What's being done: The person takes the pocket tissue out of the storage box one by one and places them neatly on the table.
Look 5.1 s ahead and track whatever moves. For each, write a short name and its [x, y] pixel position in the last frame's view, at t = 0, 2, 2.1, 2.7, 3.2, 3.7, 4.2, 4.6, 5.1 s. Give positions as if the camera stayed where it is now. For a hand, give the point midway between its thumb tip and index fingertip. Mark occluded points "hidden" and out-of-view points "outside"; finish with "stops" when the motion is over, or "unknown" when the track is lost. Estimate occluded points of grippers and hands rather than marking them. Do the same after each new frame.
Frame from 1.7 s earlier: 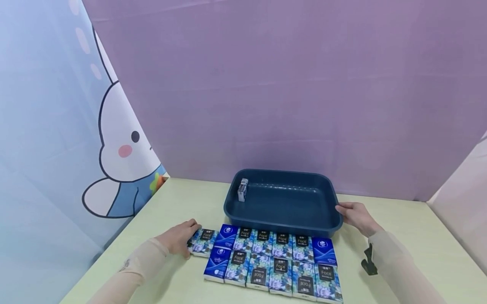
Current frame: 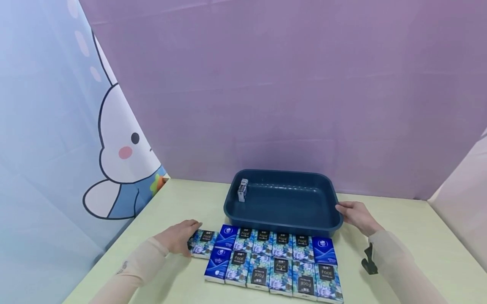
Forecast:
blue floral pocket tissue pack: [243, 190] hidden hidden hidden hidden hidden hidden [251, 197] [243, 192]

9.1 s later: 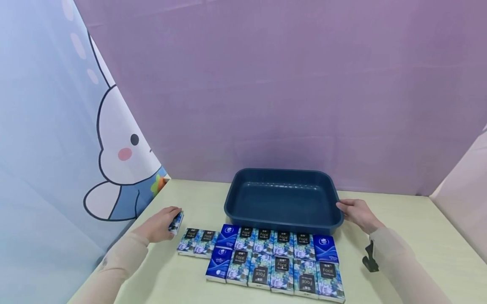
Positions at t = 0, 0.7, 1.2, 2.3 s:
blue floral pocket tissue pack: [176, 222] [174, 236] hidden hidden
left hand: [176, 222] [173, 236] unknown

